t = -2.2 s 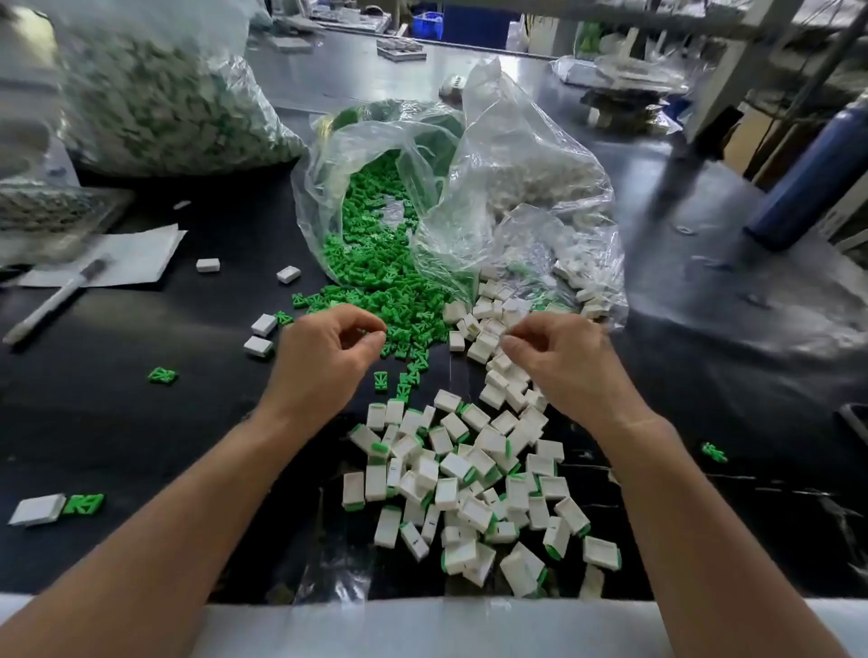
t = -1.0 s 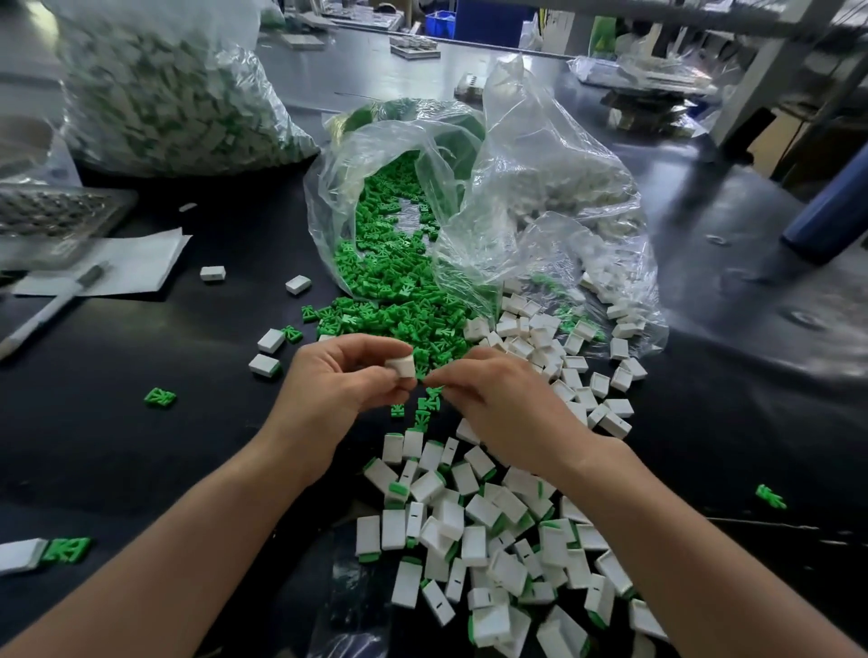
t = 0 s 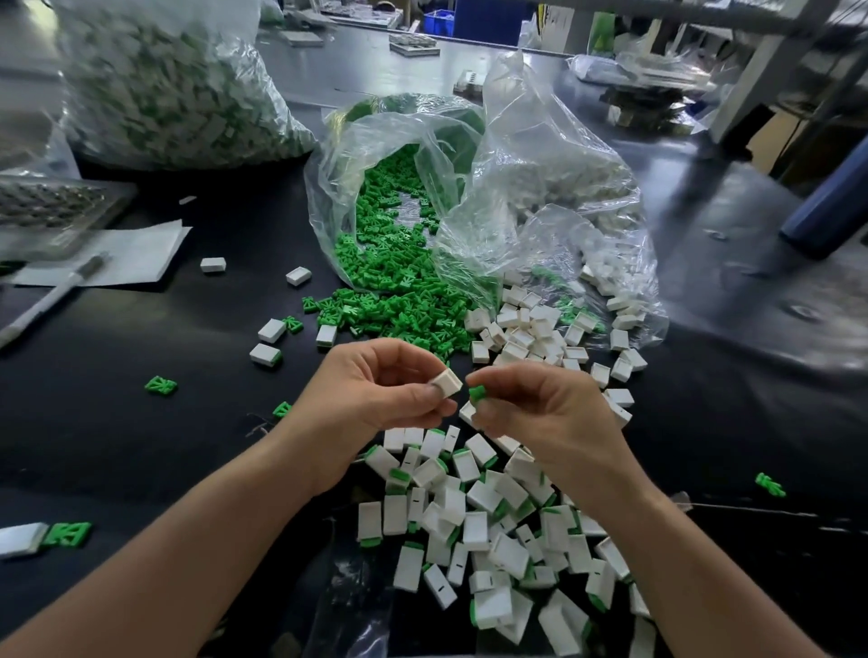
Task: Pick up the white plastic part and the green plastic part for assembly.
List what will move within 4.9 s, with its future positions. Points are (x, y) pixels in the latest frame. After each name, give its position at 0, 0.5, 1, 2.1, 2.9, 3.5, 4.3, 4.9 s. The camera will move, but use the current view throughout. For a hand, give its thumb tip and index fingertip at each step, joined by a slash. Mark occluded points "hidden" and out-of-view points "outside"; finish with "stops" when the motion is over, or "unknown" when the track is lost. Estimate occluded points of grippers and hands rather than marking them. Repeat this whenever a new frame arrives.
white plastic housing: (446, 384) (453, 388) (457, 404) (458, 409) (454, 420) (450, 393) (457, 405) (465, 411)
green plastic clip: (477, 393) (473, 386) (470, 401) (472, 410) (466, 423) (465, 389) (480, 408) (480, 414)
left hand: (445, 400)/(450, 380) (461, 399)/(460, 387) (466, 416)/(466, 403) (473, 425)/(481, 388) (475, 435)/(483, 348) (469, 410)/(453, 331) (475, 417)/(470, 326) (480, 420)/(478, 327)
right hand: (468, 409)/(459, 383) (471, 395)/(469, 380) (467, 406)/(462, 389) (477, 408)/(494, 431) (472, 421)/(478, 444) (461, 370)/(478, 421) (488, 352)/(469, 425) (483, 378)/(462, 438)

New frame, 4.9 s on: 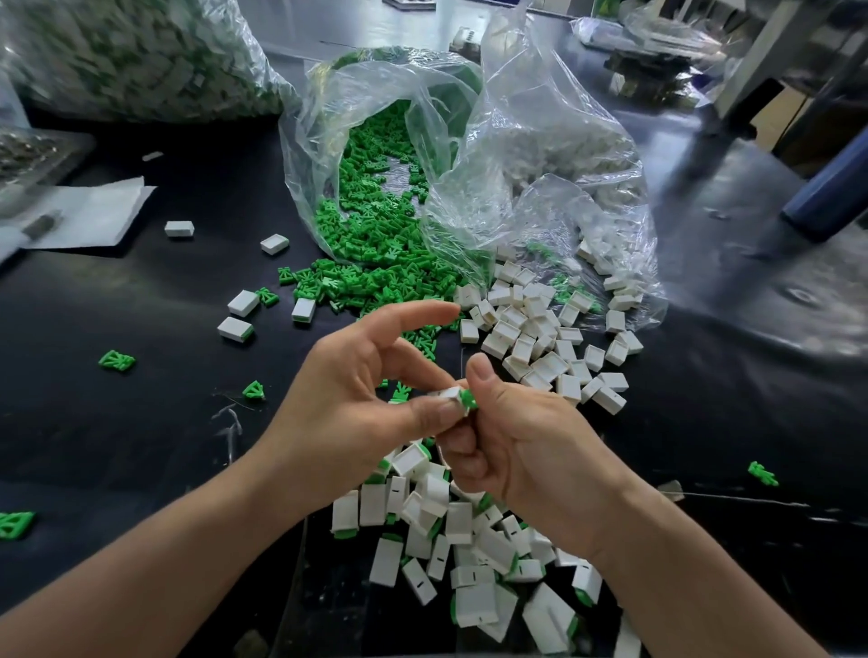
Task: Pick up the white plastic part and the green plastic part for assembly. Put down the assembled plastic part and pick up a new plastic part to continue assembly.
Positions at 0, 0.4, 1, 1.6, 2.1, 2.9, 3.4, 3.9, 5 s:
white plastic housing: (452, 397) (451, 397) (448, 391) (458, 379) (464, 387) hidden hidden hidden hidden
green plastic clip: (468, 400) (467, 398) (463, 391) (470, 377) (468, 381) hidden hidden hidden hidden
left hand: (469, 408)/(469, 304) (471, 404)/(468, 292) (459, 408)/(460, 303) (468, 396)/(466, 302) (468, 390)/(483, 314) (468, 402)/(485, 325) (455, 398)/(448, 290) (470, 414)/(453, 287) (422, 336)/(424, 348)
right hand: (473, 361)/(448, 426) (469, 353)/(438, 422) (471, 352)/(417, 402) (462, 340)/(413, 395) (465, 353)/(417, 398) (464, 373)/(416, 419) (452, 375)/(429, 422) (452, 375)/(425, 424) (510, 315)/(505, 330)

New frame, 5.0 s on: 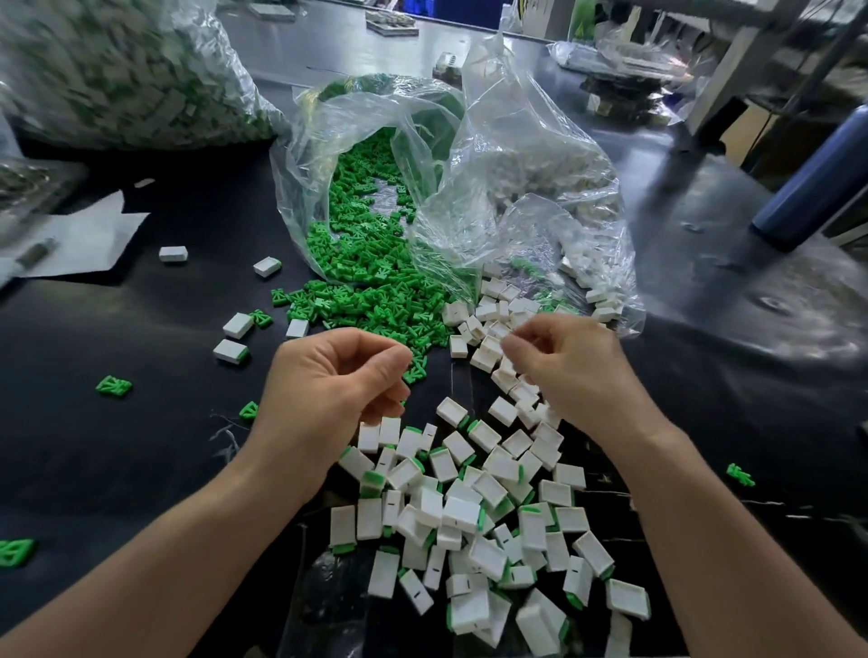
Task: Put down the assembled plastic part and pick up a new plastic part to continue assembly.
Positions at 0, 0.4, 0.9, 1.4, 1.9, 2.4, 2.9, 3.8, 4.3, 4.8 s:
white plastic housing: (458, 346) (464, 349) (419, 376) (411, 362) (414, 368) (420, 376) (417, 384) (417, 391) (420, 416) (424, 406)
green plastic clip: hidden hidden hidden hidden (449, 362) (439, 369) (435, 385) (428, 395) (432, 403) (435, 411)
left hand: (412, 354)/(414, 366) (390, 329)/(399, 348) (442, 387)/(437, 369) (418, 375)/(415, 356) (425, 382)/(429, 357) (435, 397)/(435, 371) (432, 396)/(432, 382) (433, 406)/(431, 351) (441, 435)/(446, 356) (441, 422)/(432, 347)
right hand: (496, 331)/(492, 345) (457, 347)/(450, 324) (419, 366)/(425, 376) (415, 369)/(409, 368) (441, 364)/(449, 361) (439, 371)/(432, 360) (434, 384)/(427, 378) (422, 379)/(437, 409) (418, 404)/(433, 419) (430, 395)/(447, 425)

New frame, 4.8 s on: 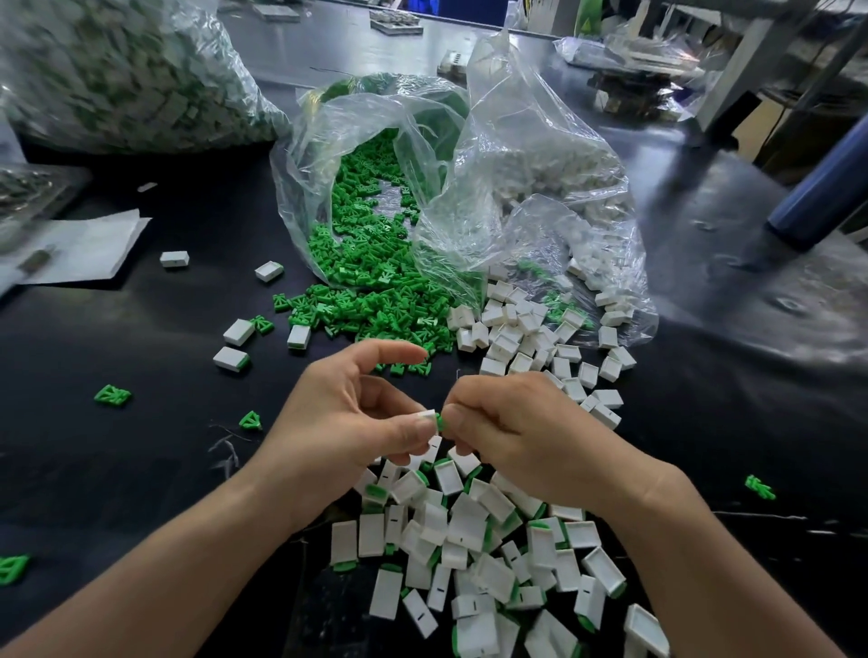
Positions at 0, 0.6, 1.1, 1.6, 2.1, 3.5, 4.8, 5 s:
white plastic housing: (427, 421) (415, 412) (430, 435) (421, 406) (417, 392) (411, 421) (428, 420) (426, 420)
green plastic clip: (439, 422) (426, 413) (441, 436) (431, 406) (431, 389) hidden (426, 406) (427, 403)
left hand: (445, 435)/(436, 356) (438, 427)/(426, 343) (446, 453)/(448, 368) (435, 420)/(425, 343) (437, 414)/(435, 333) (441, 432)/(438, 319) (423, 415)/(438, 343) (426, 417)/(430, 334)
right hand: (435, 405)/(452, 437) (425, 397)/(435, 421) (433, 420)/(460, 464) (418, 386)/(444, 435) (438, 357)/(404, 434) (397, 380)/(339, 424) (422, 373)/(414, 450) (414, 378)/(397, 436)

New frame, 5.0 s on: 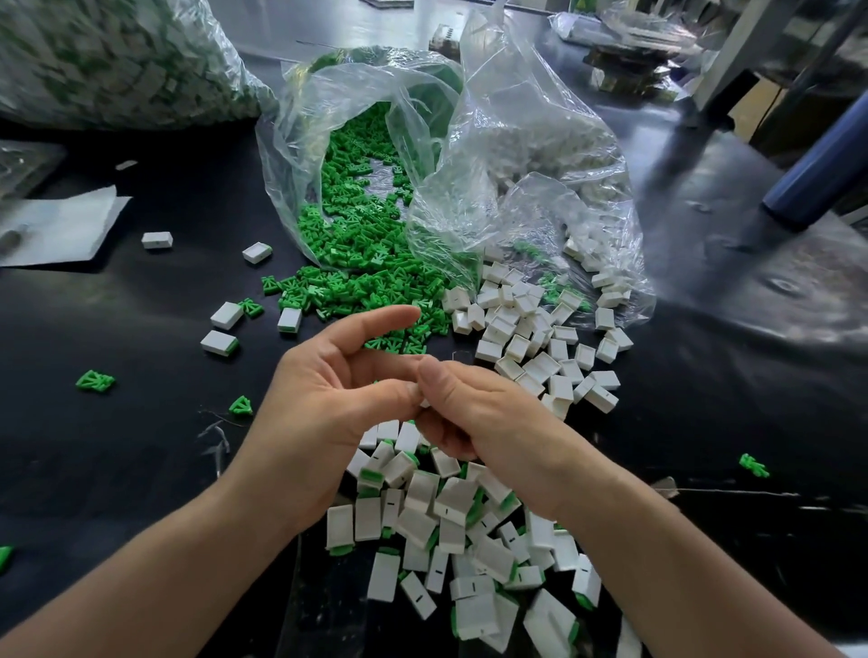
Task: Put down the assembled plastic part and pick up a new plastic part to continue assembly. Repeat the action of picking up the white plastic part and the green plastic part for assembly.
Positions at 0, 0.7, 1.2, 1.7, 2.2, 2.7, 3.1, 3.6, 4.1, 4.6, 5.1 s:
white plastic housing: (423, 402) (426, 394) (428, 389) (428, 399) (474, 455) stops
green plastic clip: (424, 384) (428, 375) (430, 369) (430, 386) (492, 452) stops
white plastic housing: (488, 351) (488, 351) (488, 351) (488, 351) (488, 351) (485, 356) (450, 354) (396, 364) (395, 354) (405, 360) (416, 368)
left hand: (423, 398)/(426, 313) (419, 397)/(416, 307) (435, 394)/(419, 303) (446, 415)/(425, 319) (482, 451)/(474, 386) (427, 384)/(432, 359) (416, 370)/(412, 329) (401, 361)/(407, 328) (397, 362)/(398, 343) (410, 366)/(406, 346) (417, 376)/(419, 356)
right hand: (410, 359)/(393, 419) (404, 355)/(373, 366) (440, 327)/(404, 426) (419, 375)/(421, 384) (498, 324)/(489, 323) (479, 346)/(477, 332) (454, 357)/(447, 344) (418, 356)/(414, 346) (424, 359)/(418, 352) (445, 337)/(442, 340) (425, 360)/(434, 339)

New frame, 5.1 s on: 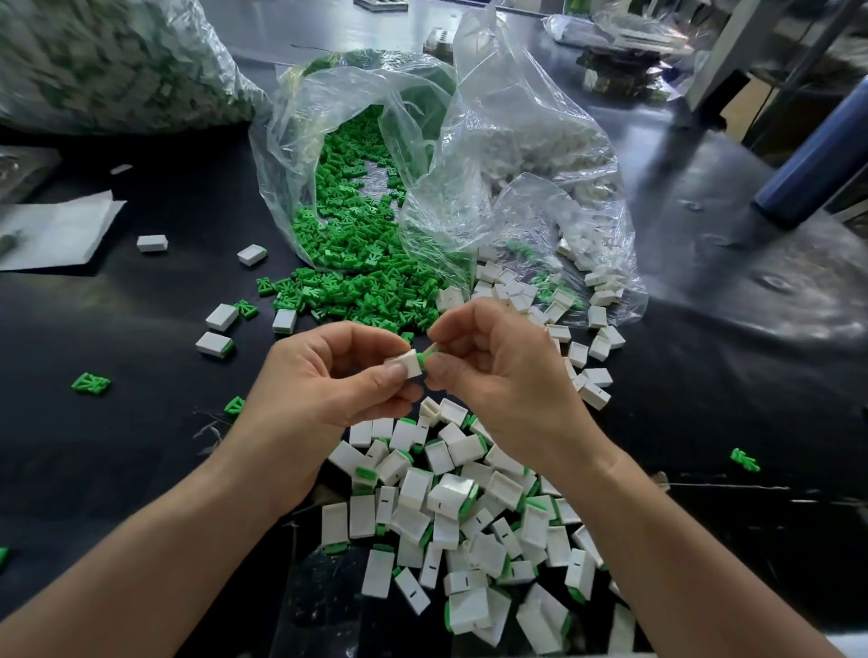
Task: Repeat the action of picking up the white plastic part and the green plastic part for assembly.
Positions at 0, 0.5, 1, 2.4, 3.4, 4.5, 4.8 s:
white plastic housing: (406, 365) (406, 377) (401, 383) (404, 380) (403, 379) hidden hidden
green plastic clip: (423, 358) (416, 373) (415, 384) (418, 379) hidden hidden hidden
left hand: (409, 374)/(411, 354) (420, 386)/(416, 372) (420, 394)/(411, 338) (429, 396)/(425, 319) (411, 385)/(424, 320) (414, 378)/(407, 298) (412, 383)/(409, 299)
right hand: (418, 358)/(425, 338) (410, 373)/(416, 397) (415, 374)/(428, 397) (405, 334)/(396, 420) (407, 355)/(393, 403) (399, 338)/(373, 383) (399, 339)/(361, 374)

